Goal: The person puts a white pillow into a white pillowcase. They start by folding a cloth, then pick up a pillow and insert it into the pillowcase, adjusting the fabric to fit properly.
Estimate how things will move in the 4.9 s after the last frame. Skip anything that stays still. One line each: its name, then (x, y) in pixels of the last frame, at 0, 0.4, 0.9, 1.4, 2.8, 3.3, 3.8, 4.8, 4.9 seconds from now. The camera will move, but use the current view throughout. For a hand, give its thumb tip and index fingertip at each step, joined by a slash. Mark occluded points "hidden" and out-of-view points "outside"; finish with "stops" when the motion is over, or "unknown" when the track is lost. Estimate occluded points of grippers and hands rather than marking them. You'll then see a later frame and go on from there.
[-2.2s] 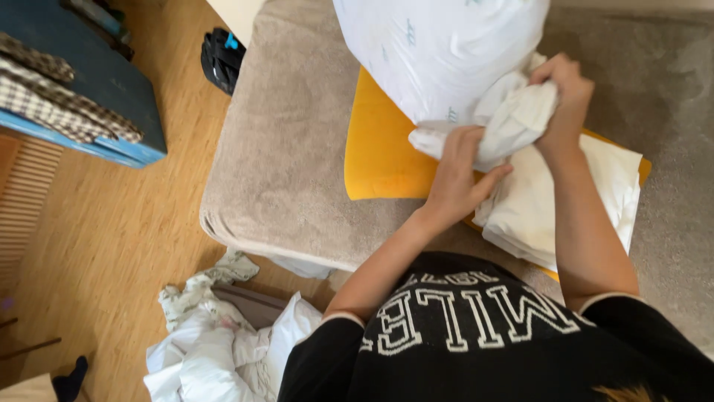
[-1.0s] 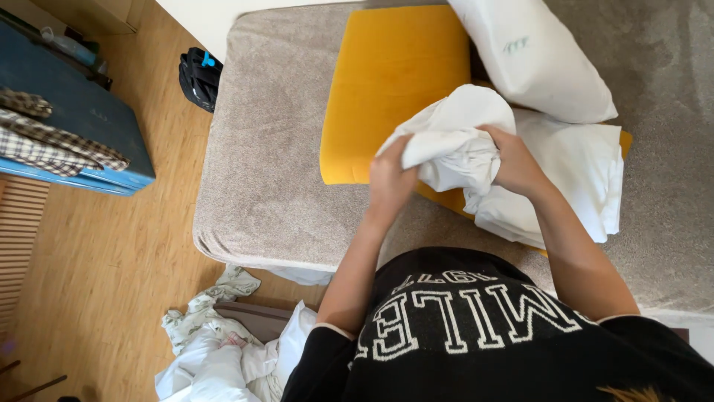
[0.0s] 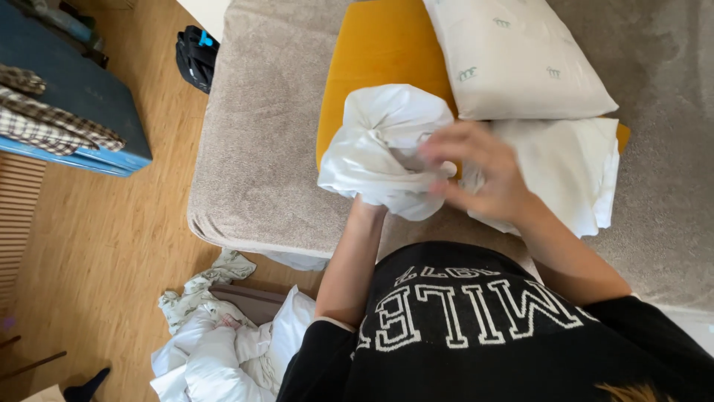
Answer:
white pillowcase: (386, 147) (425, 147) (445, 140) (414, 164) (425, 161) (449, 171) (451, 176) (461, 178) (459, 179)
left hand: (397, 137)/(403, 127) (364, 138)/(381, 140) (368, 136)/(358, 119) (367, 127)/(397, 120) (453, 163)/(429, 148) (429, 158)/(424, 164) (394, 141)/(383, 133) (428, 149)/(427, 142) (437, 146)/(430, 141)
right hand: (422, 184)/(419, 144) (463, 110)/(481, 118) (537, 75)/(544, 79) (428, 159)/(430, 136) (446, 123)/(462, 124) (448, 131)/(454, 108) (469, 113)/(464, 121) (462, 112)/(464, 126) (459, 114)/(458, 125)

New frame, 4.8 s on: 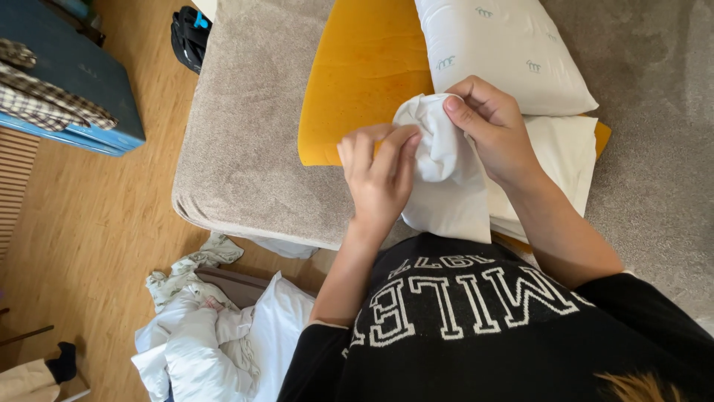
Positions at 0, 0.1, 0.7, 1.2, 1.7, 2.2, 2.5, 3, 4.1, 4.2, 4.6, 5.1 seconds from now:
white pillowcase: (444, 168) (443, 169) (436, 173) (393, 170) (392, 175) (372, 186) (375, 198) (394, 200) (406, 197) (408, 194) (399, 202) (396, 199)
left hand: (411, 137)/(410, 130) (420, 135)/(414, 129) (417, 141)/(413, 146) (380, 118)/(388, 120) (388, 115)/(390, 92) (376, 129)/(387, 130) (404, 149)/(396, 140) (406, 132)/(408, 138) (400, 114)/(400, 117) (400, 118)/(401, 121) (412, 124)/(417, 128) (418, 125)/(414, 130)
right hand: (448, 100)/(450, 115) (445, 102)/(444, 114) (443, 108)/(438, 109) (393, 140)/(405, 122) (435, 125)/(453, 98) (434, 126)/(439, 112) (438, 126)/(439, 113) (464, 129)/(465, 114) (472, 128)/(468, 120) (479, 124)/(473, 117) (445, 129)/(446, 133) (449, 132)/(447, 133)

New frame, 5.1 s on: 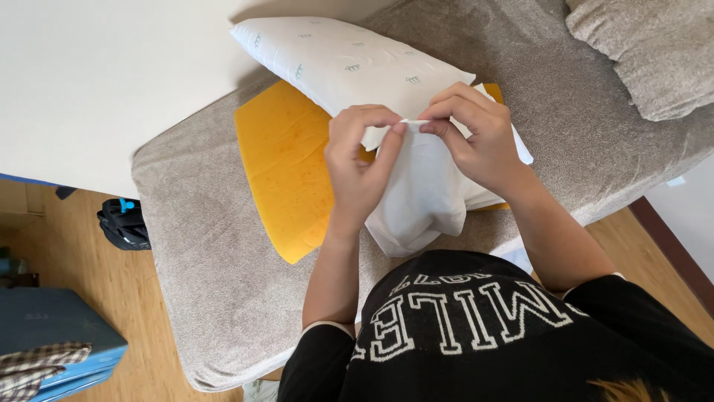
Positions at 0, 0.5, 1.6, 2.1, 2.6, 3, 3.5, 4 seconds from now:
left hand: (401, 121)/(403, 124) (369, 109)/(373, 111) (391, 127)/(388, 123) (429, 158)/(404, 103) (386, 136)/(409, 127) (390, 138)/(418, 131) (406, 150)/(395, 130) (444, 144)/(442, 131)
right hand: (421, 118)/(421, 119) (418, 139)/(422, 136) (428, 145)/(433, 127) (437, 112)/(439, 119) (433, 150)/(419, 144) (433, 165)/(427, 165) (473, 102)/(464, 111) (454, 119)/(449, 123)

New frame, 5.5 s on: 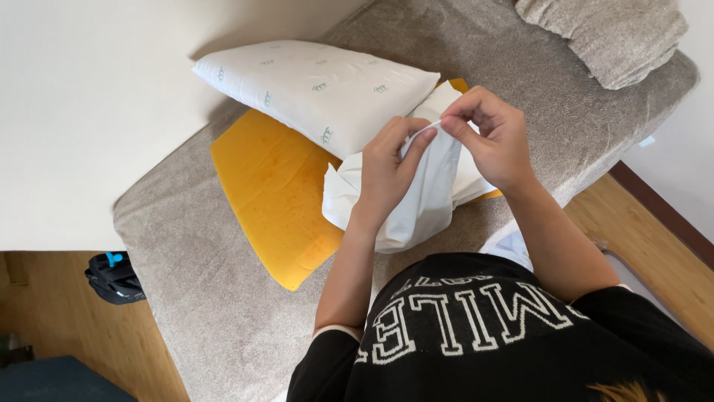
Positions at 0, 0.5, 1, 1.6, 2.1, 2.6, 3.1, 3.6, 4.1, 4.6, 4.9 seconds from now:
white pillowcase: (415, 190) (417, 186) (416, 196) (434, 173) (440, 157) (433, 183) (433, 181) (435, 172) (430, 176) (426, 180) (426, 182)
left hand: (434, 130)/(434, 129) (428, 122)/(425, 122) (428, 117)/(434, 119) (422, 113)/(421, 122) (409, 138)/(400, 138) (419, 130)/(418, 119) (402, 133)/(403, 137) (401, 134)/(397, 137) (389, 133)/(386, 134) (375, 137)/(375, 139) (370, 137)/(367, 134)
right hand: (442, 117)/(446, 114) (454, 103)/(460, 103) (430, 125)/(428, 113) (450, 98)/(454, 96) (481, 66)/(500, 70) (419, 126)/(426, 121) (416, 144)/(425, 137) (432, 116)/(442, 110) (422, 127)/(432, 118) (413, 134)/(421, 125) (413, 134)/(422, 124)

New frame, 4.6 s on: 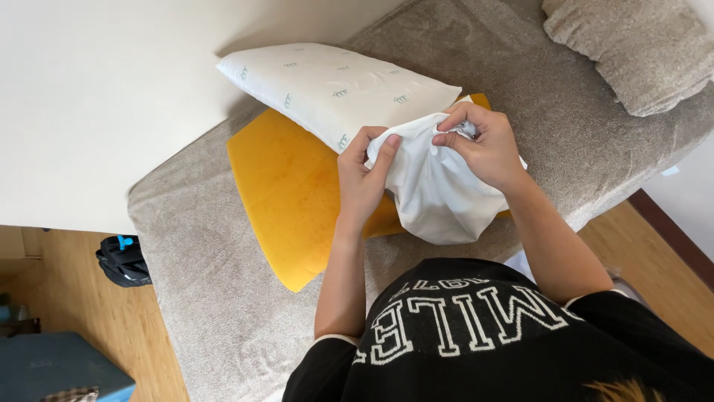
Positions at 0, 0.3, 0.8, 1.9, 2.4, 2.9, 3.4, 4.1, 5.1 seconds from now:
white pillowcase: (442, 185) (442, 187) (441, 189) (438, 202) (440, 208) (442, 208) (447, 204) (453, 206) (431, 208)
left hand: (395, 138)/(395, 140) (391, 137)/(388, 134) (392, 142)/(392, 143) (394, 149)/(394, 150) (392, 153)/(393, 156) (393, 152)/(395, 159) (399, 150)/(399, 157) (401, 152)/(403, 161) (390, 163)/(394, 171)
right hand: (433, 139)/(442, 131) (433, 139)/(442, 130) (431, 141)/(440, 132) (427, 147)/(436, 141) (426, 151)/(434, 147) (428, 151)/(436, 148) (430, 148)/(440, 145) (431, 148)/(440, 148) (419, 161)/(427, 158)

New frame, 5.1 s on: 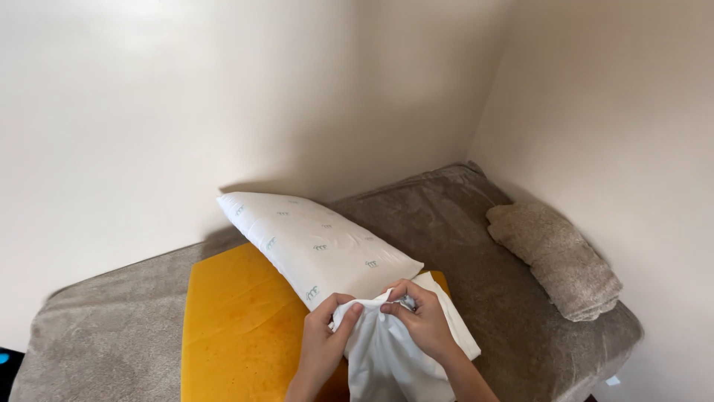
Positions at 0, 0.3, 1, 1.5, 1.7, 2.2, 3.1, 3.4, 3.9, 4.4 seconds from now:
white pillowcase: (388, 357) (387, 351) (396, 345) (395, 348) (390, 337) (375, 331) (364, 313) (352, 314) (365, 307) (350, 321)
left hand: (356, 305)/(358, 314) (354, 312)/(355, 316) (359, 295)/(356, 292) (359, 292)/(358, 292) (342, 281)/(350, 280) (347, 269)/(332, 256) (322, 255)/(337, 258) (330, 268)/(303, 256) (348, 275)/(339, 264) (330, 257)/(334, 258)
right hand: (381, 307)/(389, 306) (378, 312)/(386, 310) (382, 298)/(390, 294) (383, 295)/(390, 291) (391, 276)/(392, 272) (364, 256)/(361, 263) (341, 251)/(342, 204) (347, 230)/(344, 232) (352, 222)/(345, 225) (332, 277)/(331, 253)

